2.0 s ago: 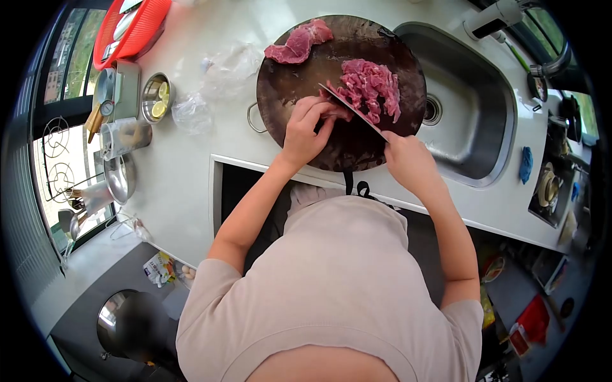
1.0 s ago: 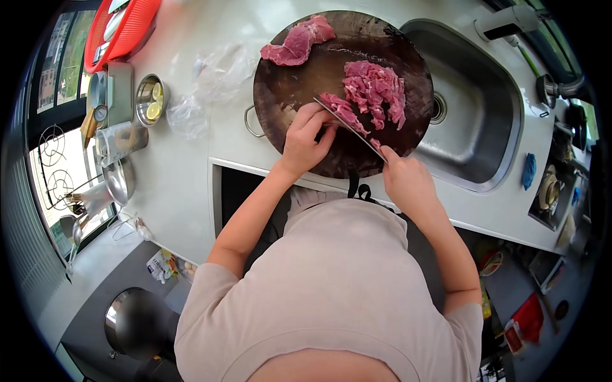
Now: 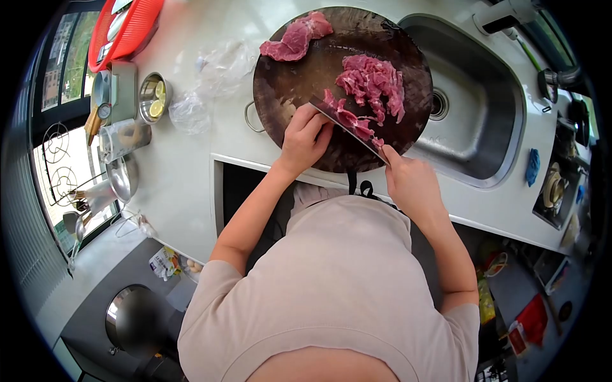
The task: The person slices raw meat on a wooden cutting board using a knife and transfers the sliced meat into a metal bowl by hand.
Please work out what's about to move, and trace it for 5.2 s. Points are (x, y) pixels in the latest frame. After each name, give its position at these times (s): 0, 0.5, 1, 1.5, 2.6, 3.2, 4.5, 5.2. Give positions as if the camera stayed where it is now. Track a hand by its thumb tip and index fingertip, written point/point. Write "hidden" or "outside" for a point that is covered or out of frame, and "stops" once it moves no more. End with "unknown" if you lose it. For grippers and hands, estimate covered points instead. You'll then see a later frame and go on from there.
cleaver with black handle: (352, 132) (338, 117) (334, 97) (350, 141) (334, 137) (366, 122) (322, 124) (320, 131)
small chunk of raw meat: (327, 119) (330, 116) (333, 118) (331, 136) (328, 133) (325, 132) (327, 137) (321, 135)
left hand: (328, 124)/(330, 115) (330, 120)/(330, 113) (325, 133)/(328, 128) (324, 141)/(329, 131) (327, 139)/(328, 127) (324, 141)/(325, 135) (325, 141)/(328, 134) (322, 141)/(325, 129)
right hand: (390, 167)/(388, 152) (382, 146)/(380, 136) (372, 131)/(370, 127) (384, 173)/(382, 158) (375, 174)/(375, 163) (393, 158)/(390, 149) (362, 156)/(363, 152) (360, 171)/(361, 161)

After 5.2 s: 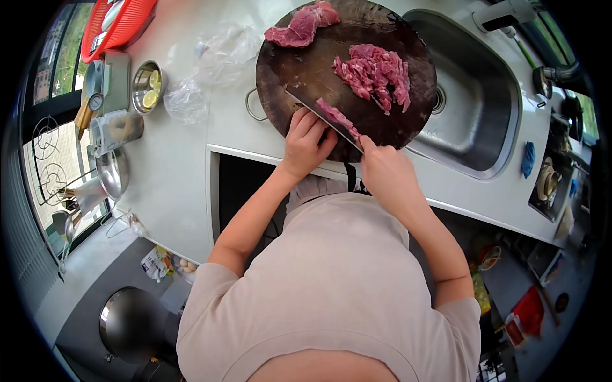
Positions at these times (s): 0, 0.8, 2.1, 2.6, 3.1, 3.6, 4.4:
cleaver with black handle: (327, 118) (344, 116) (297, 97) (349, 130) (314, 112) (317, 104) (353, 128)
right hand: (369, 159)/(369, 149) (382, 152)/(382, 148) (341, 130)/(343, 126) (384, 166)/(385, 155) (361, 150)/(360, 139) (362, 137)/(362, 133) (390, 161)/(388, 151)

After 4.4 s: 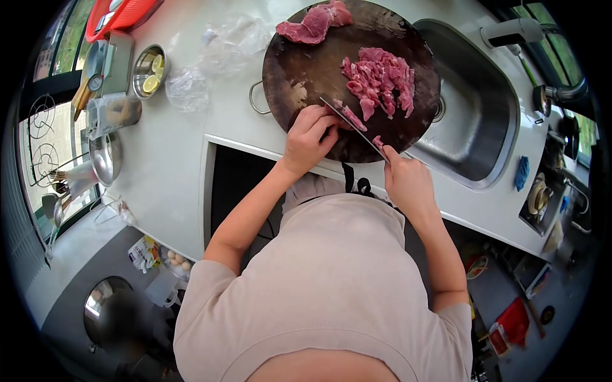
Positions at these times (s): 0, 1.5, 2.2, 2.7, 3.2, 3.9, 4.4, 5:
cleaver with black handle: (356, 129) (350, 134) (369, 125) (313, 101) (305, 90) (354, 140) (314, 103) (354, 139)
right hand: (390, 164)/(389, 154) (383, 174)/(384, 162) (392, 167)/(391, 156) (354, 137)/(354, 128) (346, 130)/(348, 129) (391, 179)/(387, 165) (360, 139)/(359, 136) (390, 176)/(387, 163)

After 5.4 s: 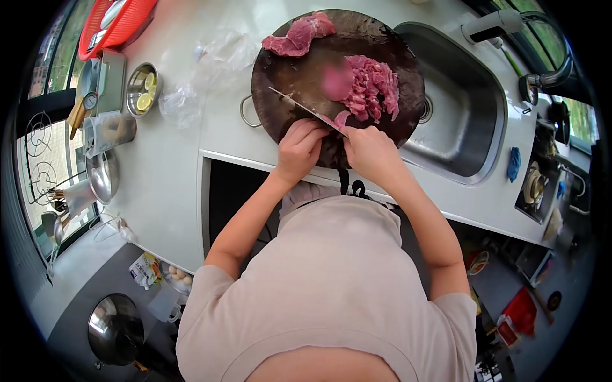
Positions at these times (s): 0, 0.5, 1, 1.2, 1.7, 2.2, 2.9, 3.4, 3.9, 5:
cleaver with black handle: (310, 112) (337, 143) (315, 111) (365, 121) (371, 142) (397, 149) (349, 105) (292, 44) (227, 3) (274, 7)
left hand: (318, 135)/(325, 131) (316, 139)/(323, 135) (317, 134)/(324, 132) (318, 131)/(325, 127) (339, 115)/(342, 107) (350, 93)/(353, 88) (255, 80)/(258, 73) (97, 33)/(101, 28) (92, 43)/(93, 44) (88, 43)/(86, 51)
right hand: (351, 143)/(351, 143) (378, 174)/(376, 165) (353, 145)/(353, 144) (390, 158)/(392, 158) (394, 171)/(410, 163) (422, 179)/(433, 171) (393, 129)/(390, 125) (326, 79)/(322, 71) (251, 24)/(252, 18) (295, 32)/(297, 25)

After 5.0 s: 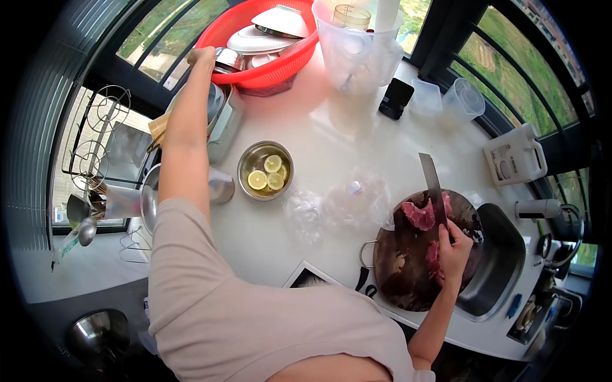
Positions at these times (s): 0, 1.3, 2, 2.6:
cleaver with black handle: (434, 191) (473, 293) (462, 278) (448, 291)
pile of sliced raw meat: (436, 261) (436, 261) (449, 253) (439, 246)
left hand: (207, 53)/(199, 59) (398, 285)/(405, 287) (458, 283)/(452, 251) (461, 275)/(452, 257)
right hand: (442, 226)/(443, 217) (468, 311)/(462, 318) (456, 296)/(451, 302) (438, 307)/(431, 318)

